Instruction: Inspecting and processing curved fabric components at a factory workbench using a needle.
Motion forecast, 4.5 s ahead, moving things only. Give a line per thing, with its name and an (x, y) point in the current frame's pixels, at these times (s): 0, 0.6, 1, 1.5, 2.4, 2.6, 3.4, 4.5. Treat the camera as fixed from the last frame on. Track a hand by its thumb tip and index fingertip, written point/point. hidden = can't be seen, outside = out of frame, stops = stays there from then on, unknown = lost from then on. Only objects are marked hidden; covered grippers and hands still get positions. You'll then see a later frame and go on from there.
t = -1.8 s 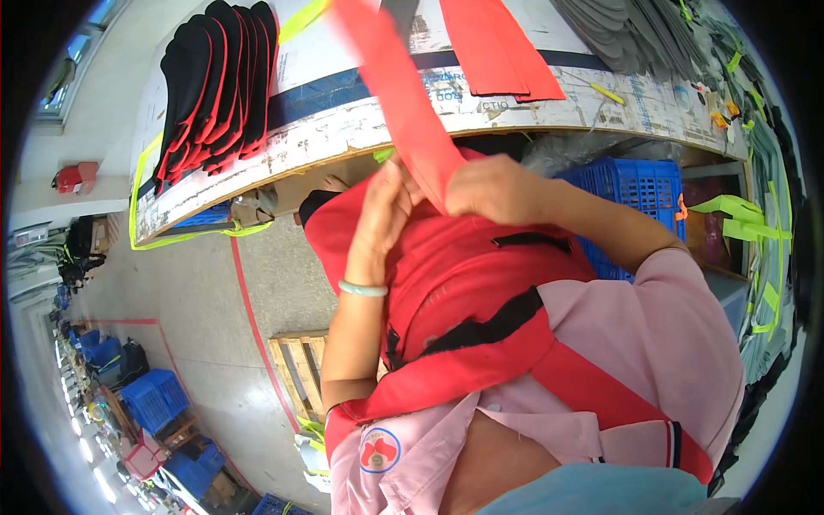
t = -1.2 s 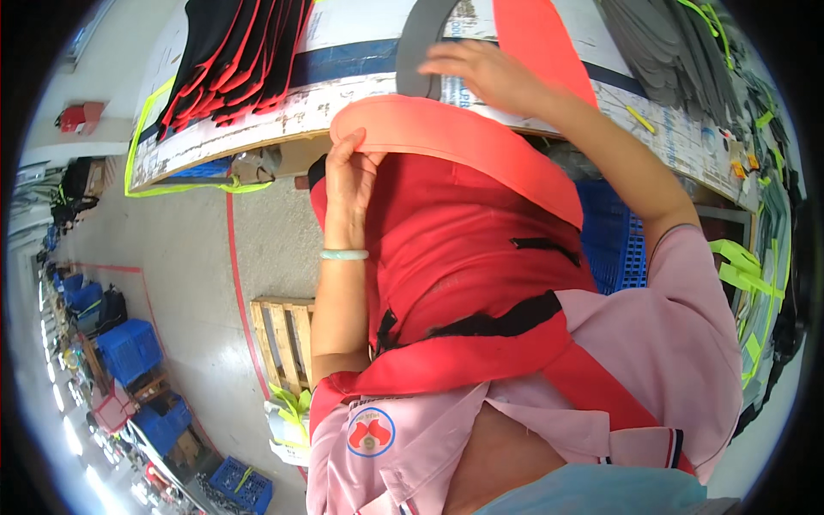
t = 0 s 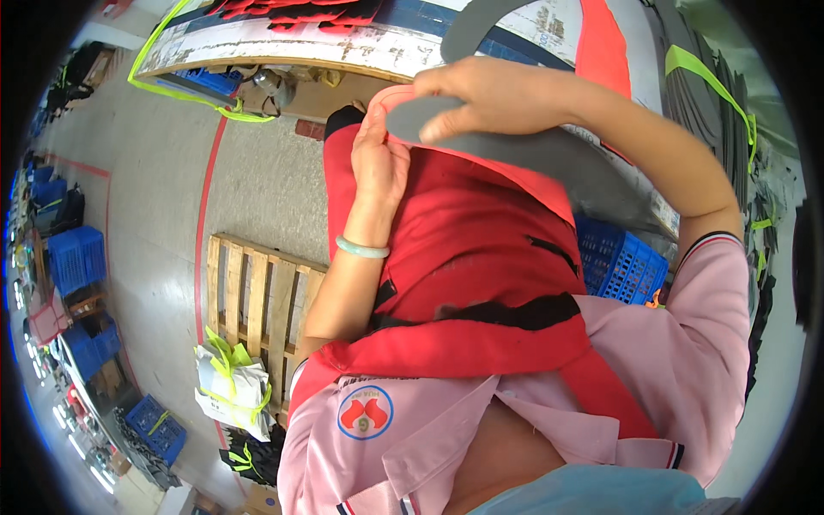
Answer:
red and black curved fabric sleeve: (515, 178) (451, 149) (448, 153) (506, 150) (473, 140) (475, 140) (431, 121) (332, 144)
gray curved foam insert: (554, 154) (473, 207) (443, 217) (444, 247) (412, 270) (413, 279) (438, 254) (419, 239)
left hand: (374, 107)/(393, 91) (374, 115)/(395, 97) (374, 118)/(404, 105) (375, 130)/(403, 122) (404, 184)/(423, 169) (408, 177)/(427, 163) (415, 160)/(418, 158) (354, 120)/(375, 115)
right hand: (433, 135)/(427, 105) (424, 114)/(429, 93) (417, 123)/(429, 103) (414, 149)/(420, 141) (412, 195)/(418, 172) (418, 192)/(415, 164) (432, 164)/(443, 159) (387, 134)/(380, 83)

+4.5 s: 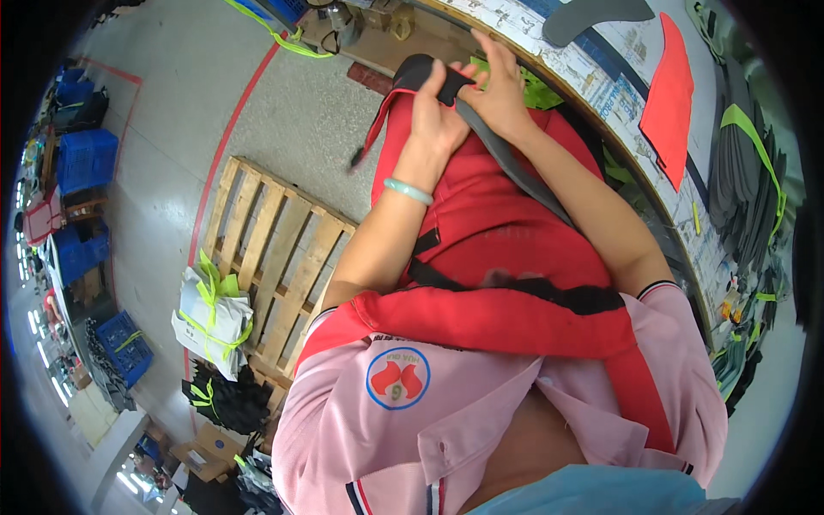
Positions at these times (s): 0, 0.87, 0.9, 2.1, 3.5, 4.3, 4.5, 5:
red and black curved fabric sleeve: (406, 77) (406, 66) (397, 69) (396, 65) (414, 65) (408, 66) (419, 68) (412, 66)
gray curved foam insert: (518, 171) (534, 188) (533, 185) (526, 163) (523, 163) (525, 177) (522, 175) (516, 161)
left hand: (435, 62)/(457, 64) (436, 64)/(461, 73) (432, 65)/(457, 73) (457, 68)/(463, 66) (452, 68)/(456, 67) (453, 78)/(457, 75) (451, 71)/(457, 67) (453, 71)/(457, 70)
right hand: (463, 85)/(475, 34) (471, 131)/(449, 94) (469, 131)/(446, 95) (464, 118)/(459, 106) (464, 125)/(462, 116) (471, 144)/(458, 123) (473, 134)/(451, 96) (466, 129)/(457, 112)

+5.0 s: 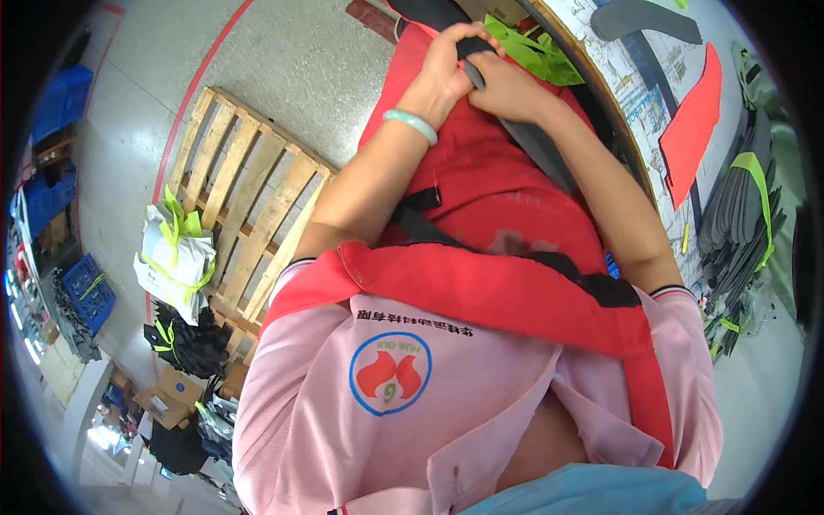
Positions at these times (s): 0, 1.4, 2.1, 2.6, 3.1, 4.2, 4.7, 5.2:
gray curved foam insert: (525, 136) (511, 132) (481, 91) (467, 69) (463, 75) (461, 70) (463, 79) (478, 94)
left hand: (477, 27)/(481, 26) (469, 18)/(473, 25) (467, 12)/(471, 20) (466, 18)/(474, 23) (462, 20)/(468, 22) (463, 16)/(475, 21) (456, 19)/(468, 24) (458, 21)/(476, 25)
right hand: (478, 92)/(470, 71) (469, 82)/(463, 57) (485, 109)/(468, 64) (474, 86)/(458, 42) (469, 96)/(456, 65) (479, 91)/(456, 51) (477, 102)/(457, 73) (498, 95)/(470, 72)

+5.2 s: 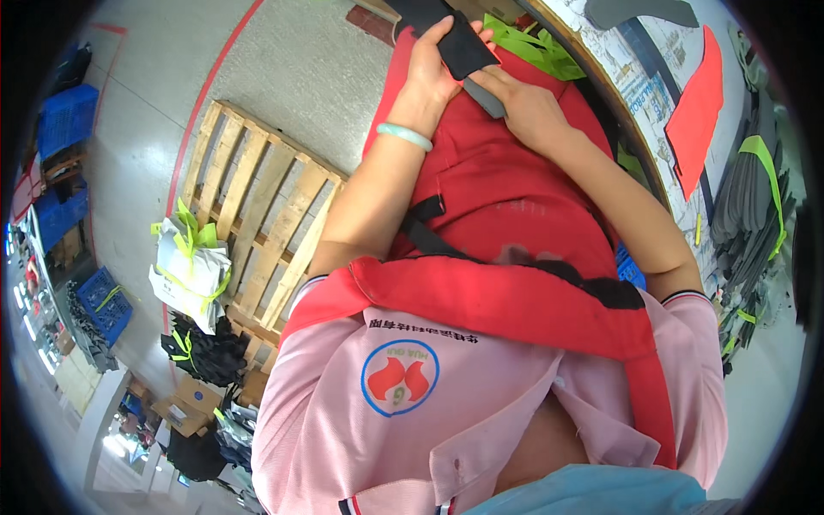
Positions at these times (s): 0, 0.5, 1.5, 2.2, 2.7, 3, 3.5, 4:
red and black curved fabric sleeve: (427, 15) (432, 20) outside (590, 7) (648, 17) (743, 98) (335, 13) (359, 38)
gray curved foam insert: (482, 95) (463, 79) hidden hidden hidden hidden hidden hidden
left hand: (457, 24)/(474, 27) (455, 22)/(467, 26) (429, 33)/(443, 31) (540, 161)/(544, 149) (570, 157)/(577, 148) (549, 176)/(554, 193) (406, 25)/(427, 26) (454, 39)/(463, 47)
right hand: (502, 95)/(472, 74) (483, 95)/(468, 72) (462, 98)/(449, 90) (546, 72)/(483, 51) (593, 55)/(547, 48) unknown

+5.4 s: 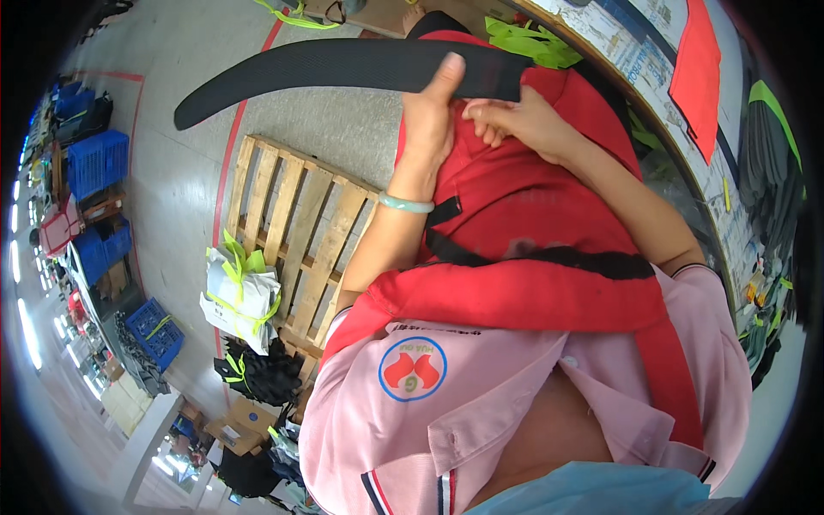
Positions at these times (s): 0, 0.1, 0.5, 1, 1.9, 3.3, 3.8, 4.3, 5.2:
red and black curved fabric sleeve: (354, 63) (361, 58) (341, 50) (361, 63) (381, 59) (406, 93) (392, 68) (375, 56) (386, 87)
left hand: (451, 60)/(447, 56) (473, 73)/(460, 57) (491, 84)/(473, 68) (380, 48)/(393, 46) (446, 57)/(459, 54) (271, 93)/(287, 86) (481, 85)/(484, 79) (504, 106)/(500, 93) (342, 50)/(355, 49)
right hand: (476, 110)/(473, 118) (491, 118)/(490, 126) (505, 73)/(509, 89) (503, 114)/(514, 120) (511, 79)/(505, 73) (539, 109)/(520, 97) (534, 95)/(528, 106) (502, 78)/(506, 100) (495, 115)/(510, 120)

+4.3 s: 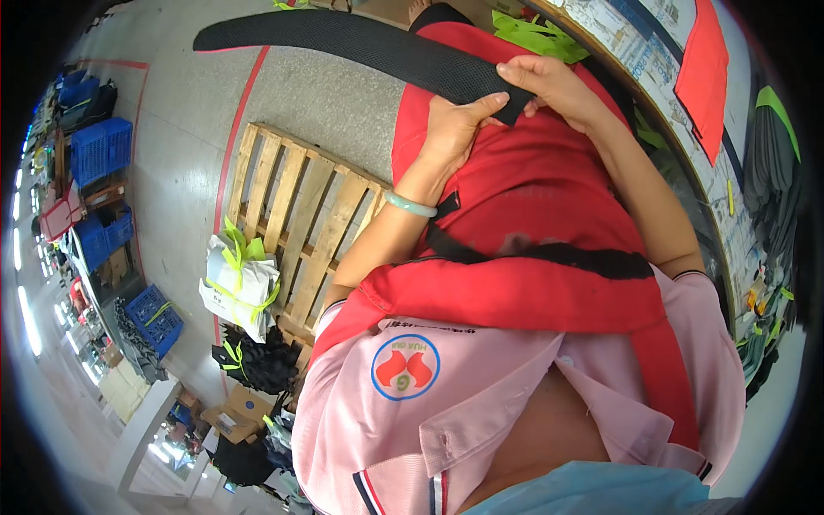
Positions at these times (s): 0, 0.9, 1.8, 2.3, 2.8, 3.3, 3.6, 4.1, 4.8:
red and black curved fabric sleeve: (373, 45) (384, 76) (432, 161) (444, 159) (461, 150) (497, 132) (495, 140) (478, 142) (474, 140)
yellow-handled needle tool: (730, 196) (730, 196) (730, 196) (730, 196) (730, 196) (703, 165) (675, 138) (573, 74) (559, 74)
left hand: (503, 96)/(499, 83) (342, 39)/(355, 38) (481, 107)/(480, 110) (502, 78)/(506, 92) (529, 76)/(530, 92) (564, 70)/(573, 72) (564, 73)/(568, 75) (534, 57)/(540, 62) (532, 65)/(538, 66)
right hand: (501, 68)/(505, 90) (493, 104)/(508, 110) (487, 33)/(474, 18) (519, 34)/(510, 55) (531, 51)/(523, 73) (730, 155)/(735, 150) (730, 163)/(732, 165) (577, 87)/(561, 82) (558, 85)/(550, 94)

